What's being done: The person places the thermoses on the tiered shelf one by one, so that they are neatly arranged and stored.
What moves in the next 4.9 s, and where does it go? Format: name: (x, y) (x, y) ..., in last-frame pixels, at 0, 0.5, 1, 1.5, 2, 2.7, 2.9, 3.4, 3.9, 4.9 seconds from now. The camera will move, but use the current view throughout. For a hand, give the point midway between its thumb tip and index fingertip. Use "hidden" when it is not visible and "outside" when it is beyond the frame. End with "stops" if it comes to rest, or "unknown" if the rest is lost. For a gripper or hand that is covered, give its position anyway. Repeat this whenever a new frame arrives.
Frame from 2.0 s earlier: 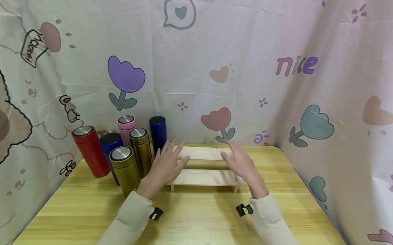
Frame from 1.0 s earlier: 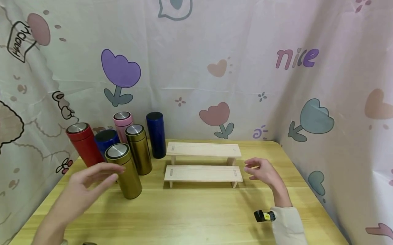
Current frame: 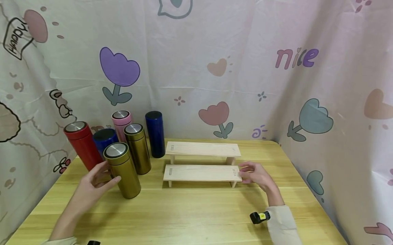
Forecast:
gold thermos with silver lid: (123, 171) (123, 171) (123, 170) (123, 171) (124, 171) (128, 169) (130, 166) (136, 162) (146, 153) (171, 141)
left hand: (108, 171) (115, 172) (118, 173) (119, 173) (119, 172) (123, 169) (125, 167) (131, 162) (141, 154) (166, 143)

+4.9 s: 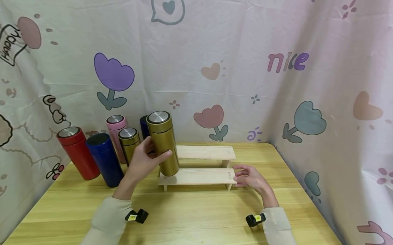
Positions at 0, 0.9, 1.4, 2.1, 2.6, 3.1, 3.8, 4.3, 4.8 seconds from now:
gold thermos with silver lid: (164, 144) (185, 136) (199, 134) (212, 131) (216, 131) (218, 130) (221, 130) (225, 130) (228, 130)
left hand: (161, 146) (184, 137) (198, 135) (211, 132) (214, 131) (216, 129) (220, 128) (223, 129) (226, 129)

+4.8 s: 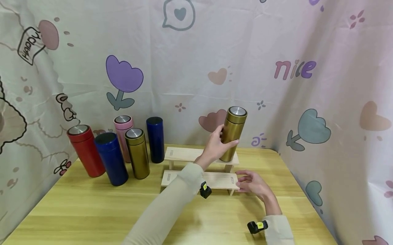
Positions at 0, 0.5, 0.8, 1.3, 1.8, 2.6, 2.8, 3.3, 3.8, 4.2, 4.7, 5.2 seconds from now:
left hand: (230, 133) (230, 134) (231, 134) (230, 134) (226, 134) (197, 137) (187, 142) (163, 148) (145, 154) (132, 157) (114, 162) (100, 164)

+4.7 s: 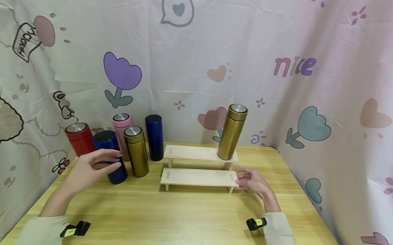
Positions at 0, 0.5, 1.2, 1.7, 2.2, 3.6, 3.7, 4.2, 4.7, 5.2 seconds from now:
left hand: (113, 160) (98, 162) (94, 156) (99, 160) (104, 162) (107, 164) stops

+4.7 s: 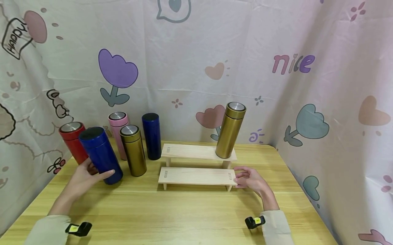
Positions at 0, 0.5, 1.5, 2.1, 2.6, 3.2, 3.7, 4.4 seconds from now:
blue thermos with dark lid: (101, 155) (104, 155) (116, 154) (125, 152) (133, 150) (146, 150) (159, 151) (176, 152)
left hand: (100, 164) (103, 164) (116, 163) (125, 161) (132, 160) (144, 160) (157, 161) (174, 161)

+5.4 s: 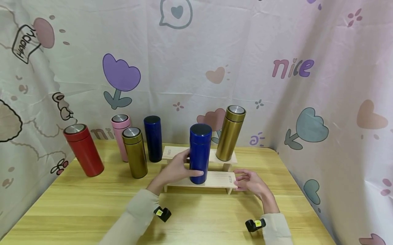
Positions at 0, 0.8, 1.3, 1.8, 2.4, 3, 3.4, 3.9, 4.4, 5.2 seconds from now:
blue thermos with dark lid: (199, 154) (210, 153) (219, 155) (224, 157) (229, 159) stops
left hand: (197, 162) (209, 161) (216, 164) (221, 165) (226, 167) (226, 166) (226, 166) (226, 166) (223, 167) (205, 163)

